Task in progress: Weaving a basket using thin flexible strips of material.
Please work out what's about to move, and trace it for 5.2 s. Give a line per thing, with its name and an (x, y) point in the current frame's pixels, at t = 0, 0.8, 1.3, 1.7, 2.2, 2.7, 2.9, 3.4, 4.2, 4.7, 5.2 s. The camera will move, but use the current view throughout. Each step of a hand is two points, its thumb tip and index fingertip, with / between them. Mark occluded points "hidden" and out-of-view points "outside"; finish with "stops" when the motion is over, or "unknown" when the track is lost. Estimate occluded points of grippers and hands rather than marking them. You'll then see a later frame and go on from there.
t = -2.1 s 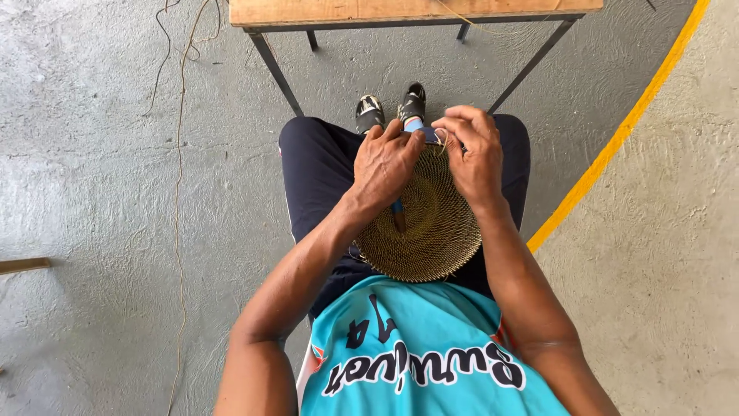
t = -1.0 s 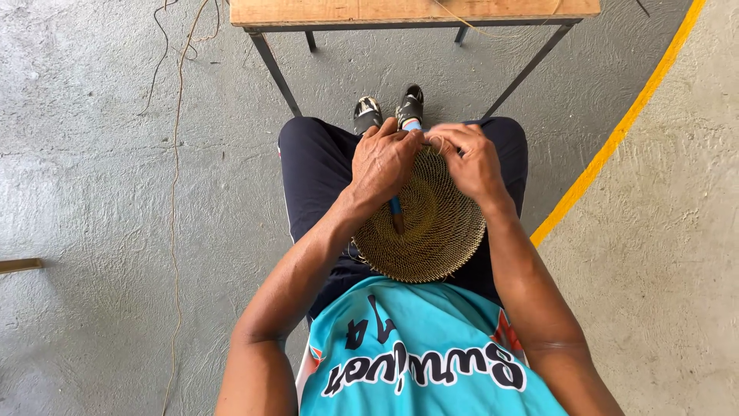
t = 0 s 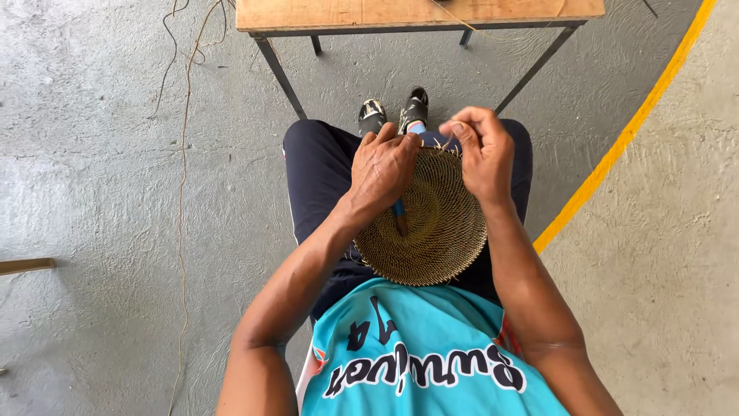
round woven basket: (420, 216) (419, 214) (421, 215) (419, 216) (416, 215) (416, 215) (413, 211) (393, 191) (401, 200) (405, 202) (410, 200)
awl with blue and brown handle: (400, 216) (400, 216) (400, 216) (400, 216) (429, 226) (427, 225) (424, 221) (401, 218) stops
thin pale weaving strip: (450, 135) (437, 147) (431, 146) (428, 147) (433, 136) (417, 162) (425, 157) (451, 159) (445, 167) (449, 172) (452, 166)
left hand: (416, 150)/(415, 145) (411, 151)/(413, 142) (414, 149)/(413, 143) (411, 152)/(415, 144) (415, 148)/(412, 145) (411, 147)/(409, 142) (425, 144)/(425, 139) (449, 149)/(447, 143) (438, 139)/(432, 134) (443, 141)/(437, 135) (443, 136)/(437, 128)
right hand: (456, 123)/(461, 121) (433, 137)/(434, 134) (436, 138)/(430, 139) (432, 143)/(431, 144) (423, 154)/(427, 147) (478, 169)/(484, 155) (480, 189)/(476, 168) (450, 230)/(464, 195) (481, 223)/(481, 235) (453, 235)/(456, 255) (447, 240)/(442, 263)

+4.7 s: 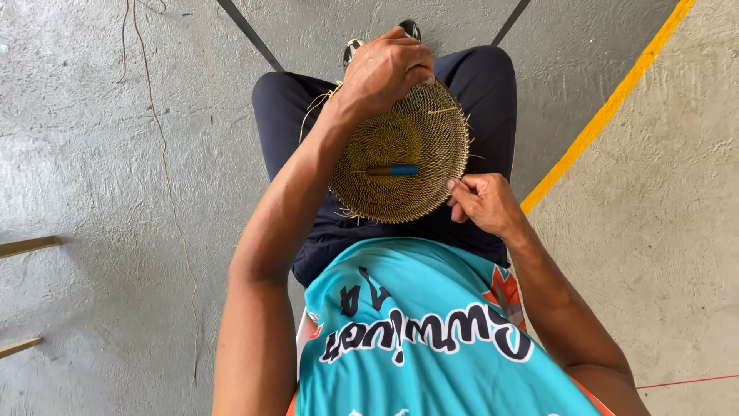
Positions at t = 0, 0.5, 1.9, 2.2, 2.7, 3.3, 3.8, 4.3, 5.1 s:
round woven basket: (396, 149) (400, 146) (407, 138) (404, 135) (403, 145) (382, 160) (366, 163) (361, 167) (367, 150)
awl with blue and brown handle: (391, 170) (395, 165) (398, 161) (398, 161) (398, 165) (368, 179) (348, 179) (342, 182) (373, 158)
thin pale weaving strip: (442, 111) (445, 103) (457, 103) (458, 99) (454, 111) (427, 130) hidden hidden (395, 106)
left hand: (433, 74)/(427, 68) (432, 68)/(426, 59) (351, 125)/(340, 78) (379, 86)/(379, 48) (349, 86)/(345, 46) (344, 140)/(328, 92) (335, 146)/(320, 107) (347, 143)/(329, 94) (309, 109)/(284, 72)
right hand: (449, 181)/(454, 202) (443, 187)/(440, 211) (443, 189)/(442, 212) (443, 187)/(443, 211) (441, 198)/(444, 220) (471, 190)/(476, 195) (382, 105)/(363, 82) (383, 100)/(360, 85) (425, 112)/(429, 88)

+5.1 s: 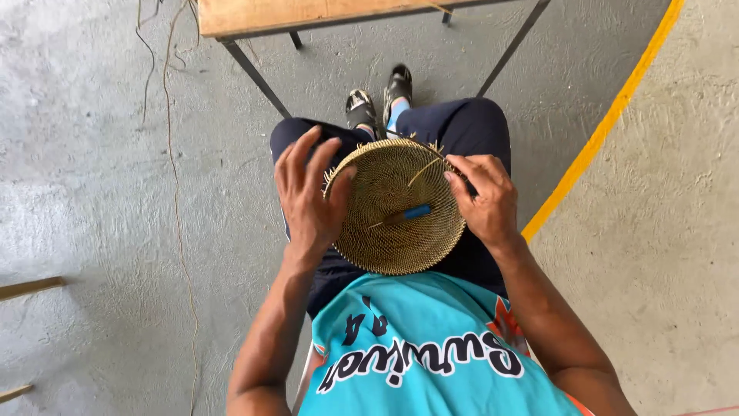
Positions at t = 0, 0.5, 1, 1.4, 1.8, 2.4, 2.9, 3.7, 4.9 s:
thin pale weaving strip: (424, 170) (425, 172) (421, 179) (426, 151) (442, 155) (427, 162) (426, 158) (429, 147) (417, 155)
left hand: (349, 170)/(334, 140) (414, 151)/(415, 135) (411, 166)/(404, 149) (403, 161)/(413, 140) (403, 162)/(414, 145) (390, 181)/(394, 153) (398, 154)/(392, 140) (388, 165)/(397, 144) (385, 174)/(391, 158)
right hand: (447, 174)/(452, 155) (447, 169)/(456, 161) (439, 171)/(452, 164) (421, 169)/(431, 148) (446, 139)/(452, 133) (433, 151)/(436, 140) (425, 157)/(430, 147) (432, 143)/(438, 137) (418, 155)/(421, 149)

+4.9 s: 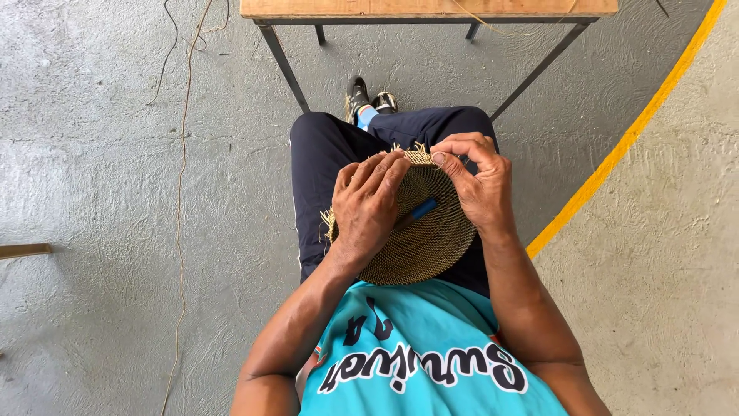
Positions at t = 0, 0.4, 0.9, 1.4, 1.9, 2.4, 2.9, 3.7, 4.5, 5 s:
awl with blue and brown handle: (413, 214) (413, 214) (413, 214) (413, 214) (413, 214) (413, 214) (401, 217) (406, 194) (403, 191) (401, 197)
thin pale weaving strip: (431, 157) (429, 159) (425, 156) (424, 155) (423, 154) hidden hidden hidden (419, 153) (413, 157)
left hand: (397, 173)/(405, 158) (396, 174)/(405, 158) (395, 172)/(403, 154) (402, 175)/(409, 153) (403, 169)/(410, 151) (401, 164)/(406, 147) (395, 148)/(398, 134) (400, 153)/(407, 130) (408, 160)/(413, 132) (404, 160)/(404, 136)
right hand: (432, 157)/(436, 151) (435, 156)/(432, 156) (431, 155)/(428, 157) (433, 156)/(428, 154) (432, 156)/(429, 156) (503, 101)/(499, 102) (417, 218)/(410, 209) (414, 178)/(410, 167) (421, 176)/(409, 166) (413, 184)/(402, 172)

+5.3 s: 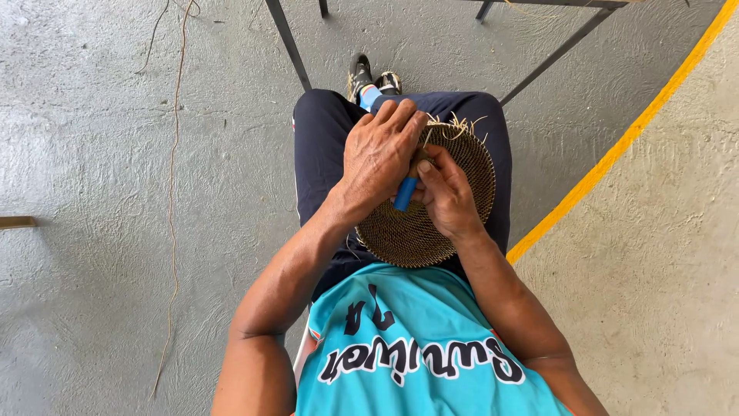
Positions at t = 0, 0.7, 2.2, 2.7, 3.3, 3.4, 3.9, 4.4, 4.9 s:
awl with blue and brown handle: (410, 179) (403, 211) stops
thin pale weaving strip: (426, 138) (455, 152) (440, 133) (437, 134) (435, 135) (435, 136) (435, 136) (440, 119) (431, 144)
left hand: (420, 143)/(423, 115) (417, 148)/(429, 127) (418, 157)/(426, 134) (416, 160)/(425, 134) (416, 153)/(427, 128) (415, 154)/(426, 130) (417, 154)/(425, 132) (413, 142)/(422, 116) (416, 142)/(422, 121)
right hand: (428, 164)/(416, 150) (459, 149)/(471, 137) (447, 127)/(451, 118) (447, 131)/(448, 125) (441, 130)/(437, 133) (441, 132)/(437, 135) (446, 132)/(444, 132) (435, 137)/(441, 133) (430, 162)/(448, 147)

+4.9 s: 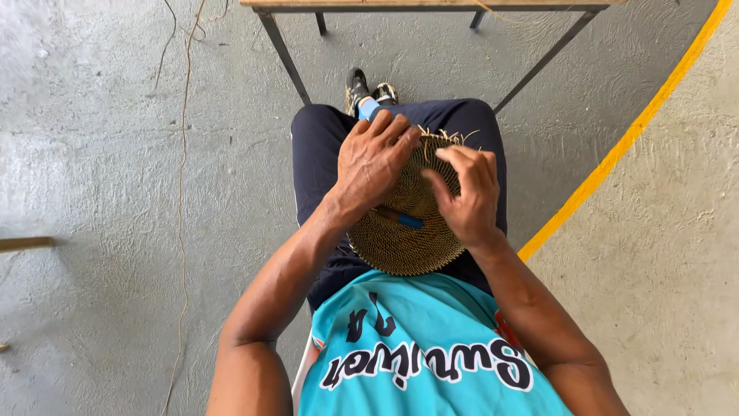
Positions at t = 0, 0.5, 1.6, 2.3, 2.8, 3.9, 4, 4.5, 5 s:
thin pale weaving strip: (425, 151) (430, 157) (420, 136) (418, 136) (419, 132) (410, 135) (414, 132) (410, 134) (419, 125)
left hand: (410, 150)/(415, 130) (417, 153)/(414, 143) (404, 155)/(413, 134) (406, 155)/(411, 135) (405, 156)/(409, 133) (397, 140)/(399, 120) (399, 141)/(404, 119) (400, 147)/(401, 131) (404, 143)/(400, 131)
right hand: (424, 169)/(441, 153) (430, 155)/(434, 154) (429, 141)/(430, 130) (424, 136)/(421, 128) (417, 148)/(423, 140) (414, 141)/(422, 129) (415, 138)/(421, 129) (411, 134)/(415, 126) (431, 140)/(436, 122)

